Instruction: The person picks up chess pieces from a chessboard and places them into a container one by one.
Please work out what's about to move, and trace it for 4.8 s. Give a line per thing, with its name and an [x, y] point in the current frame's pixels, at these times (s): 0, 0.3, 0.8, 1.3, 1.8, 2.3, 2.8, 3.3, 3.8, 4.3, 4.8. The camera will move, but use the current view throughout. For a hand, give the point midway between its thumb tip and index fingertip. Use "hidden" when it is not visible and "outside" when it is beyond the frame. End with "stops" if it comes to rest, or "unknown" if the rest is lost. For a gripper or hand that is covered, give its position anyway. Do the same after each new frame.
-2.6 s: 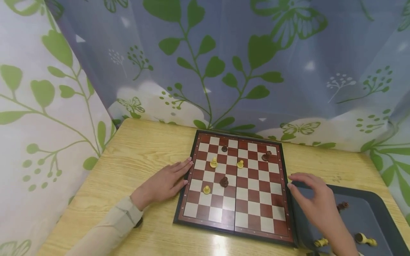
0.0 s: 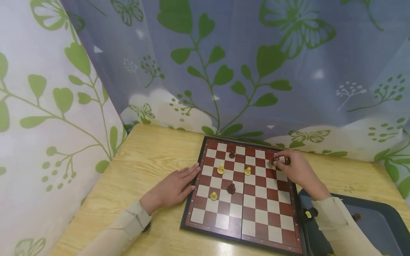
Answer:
dark brown chess piece: [274, 161] [278, 164] [283, 175] [303, 193] [322, 213] [343, 228] [354, 235] [352, 236] [352, 234] [355, 254] [355, 254]
right hand: [271, 159] [275, 160] [278, 174] [294, 192] [315, 208] [340, 220] [349, 225] [350, 229] [349, 230] [356, 230] [325, 219]

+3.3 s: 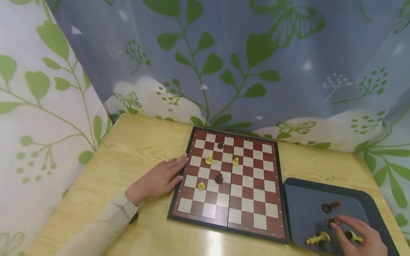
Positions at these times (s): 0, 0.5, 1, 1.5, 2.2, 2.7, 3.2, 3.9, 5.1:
dark brown chess piece: [331, 223] [330, 221] [332, 240] stops
dark brown chess piece: [219, 178] [219, 178] [219, 178] [219, 178] [219, 178] [219, 178] [219, 178] [219, 179] [229, 201]
right hand: [329, 216] [328, 217] [334, 217] [307, 207] [262, 199] [233, 197] [223, 180] [216, 175] [227, 196]

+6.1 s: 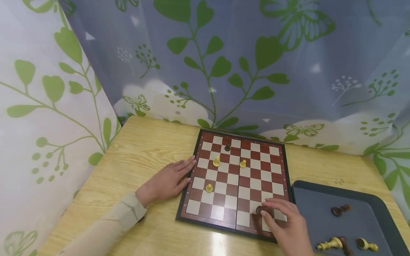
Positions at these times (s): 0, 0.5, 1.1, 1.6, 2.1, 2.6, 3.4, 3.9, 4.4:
dark brown chess piece: [261, 210] [278, 211] [289, 212] [300, 217] [331, 231] [348, 231] [353, 233] [359, 248] [359, 248]
right hand: [259, 204] [275, 203] [287, 204] [299, 208] [332, 218] [348, 219] [355, 221] [367, 225] [346, 222]

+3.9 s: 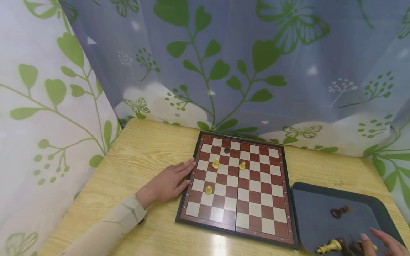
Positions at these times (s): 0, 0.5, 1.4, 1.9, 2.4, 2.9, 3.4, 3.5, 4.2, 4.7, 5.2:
cream chess pawn: [209, 190] [209, 190] [209, 190] [209, 190] [209, 190] [209, 192] [214, 197] [218, 203] [271, 226] [296, 225] [317, 224]
right hand: [366, 227] [346, 223] [275, 203] [227, 198] [209, 189] [207, 191] [213, 196] [217, 200] [268, 221] [293, 218] [313, 215]

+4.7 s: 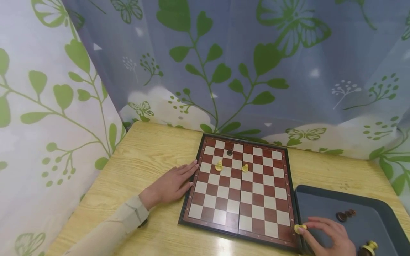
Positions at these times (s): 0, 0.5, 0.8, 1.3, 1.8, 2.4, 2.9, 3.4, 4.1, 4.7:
cream chess pawn: [300, 228] [321, 228] [330, 229] [345, 238] [349, 239] [343, 238] stops
right hand: [297, 221] [317, 218] [325, 220] [341, 228] [346, 232] [337, 224] [306, 212] [284, 199] [264, 184] [248, 167]

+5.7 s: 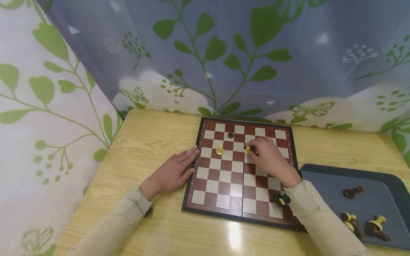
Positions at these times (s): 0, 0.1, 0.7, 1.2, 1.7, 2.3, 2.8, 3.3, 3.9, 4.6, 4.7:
cream chess pawn: [247, 150] [247, 149] [246, 148] [253, 153] [268, 161] [280, 170] [299, 184] [332, 201] [355, 210] [363, 209] [363, 209]
right hand: [244, 149] [244, 149] [243, 147] [250, 154] [263, 160] [276, 168] [293, 181] [324, 193] [349, 203] [360, 204] [360, 204]

